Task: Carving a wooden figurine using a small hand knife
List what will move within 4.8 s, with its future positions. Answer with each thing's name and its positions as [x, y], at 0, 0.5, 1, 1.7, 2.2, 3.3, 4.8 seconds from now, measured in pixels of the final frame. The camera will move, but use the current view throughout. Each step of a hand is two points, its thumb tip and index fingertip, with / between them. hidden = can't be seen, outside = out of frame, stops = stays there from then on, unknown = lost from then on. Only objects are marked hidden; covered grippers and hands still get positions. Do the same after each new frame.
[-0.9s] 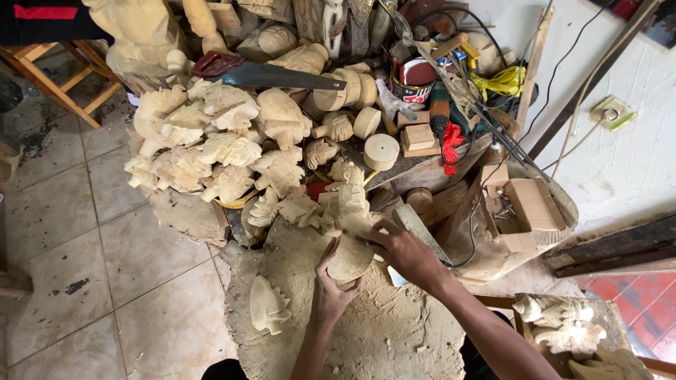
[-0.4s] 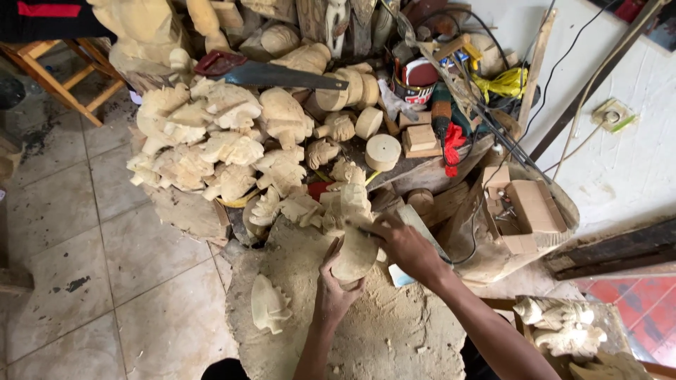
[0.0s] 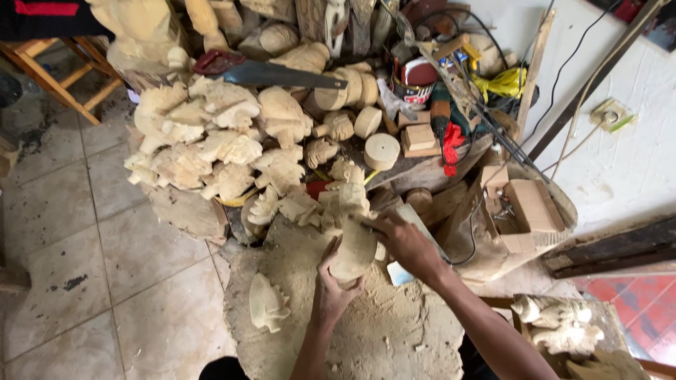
pale wooden figurine with oval base: [353, 251] [349, 248] [339, 245] [341, 245] [340, 243] [339, 243] [352, 245]
small carving knife: [369, 227] [381, 232] [384, 243] [376, 255] [377, 255] [378, 245] [367, 234]
left hand: [367, 276]/[336, 254] [362, 275]/[328, 254] [353, 277]/[319, 252] [354, 274]/[321, 249] [354, 275]/[323, 249] [352, 277]/[320, 250] [353, 272]/[336, 250]
right hand: [373, 236]/[362, 218] [383, 241]/[375, 221] [388, 251]/[380, 232] [380, 266]/[372, 249] [380, 264]/[372, 247] [383, 255]/[373, 240] [374, 245]/[363, 225]

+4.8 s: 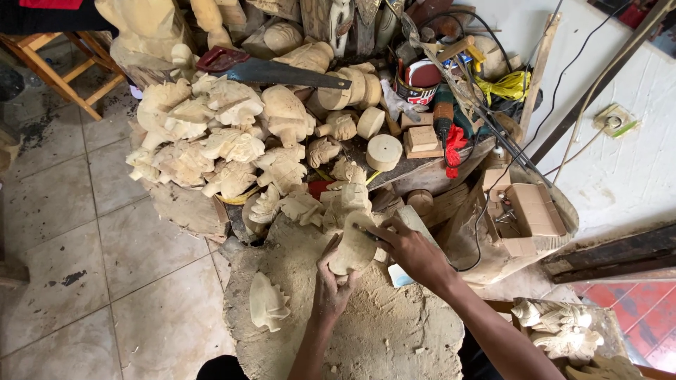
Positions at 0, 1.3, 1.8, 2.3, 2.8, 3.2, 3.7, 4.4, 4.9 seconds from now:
small carving knife: [370, 234] [366, 232] [369, 247] [375, 239] [377, 236] [378, 245] [378, 233] [380, 234] [380, 242]
right hand: [376, 245]/[365, 225] [377, 240]/[363, 220] [379, 257]/[364, 240] [389, 250]/[374, 229] [386, 252]/[383, 230] [387, 257]/[376, 238] [389, 246]/[378, 221] [394, 248]/[381, 228] [395, 257]/[383, 234]

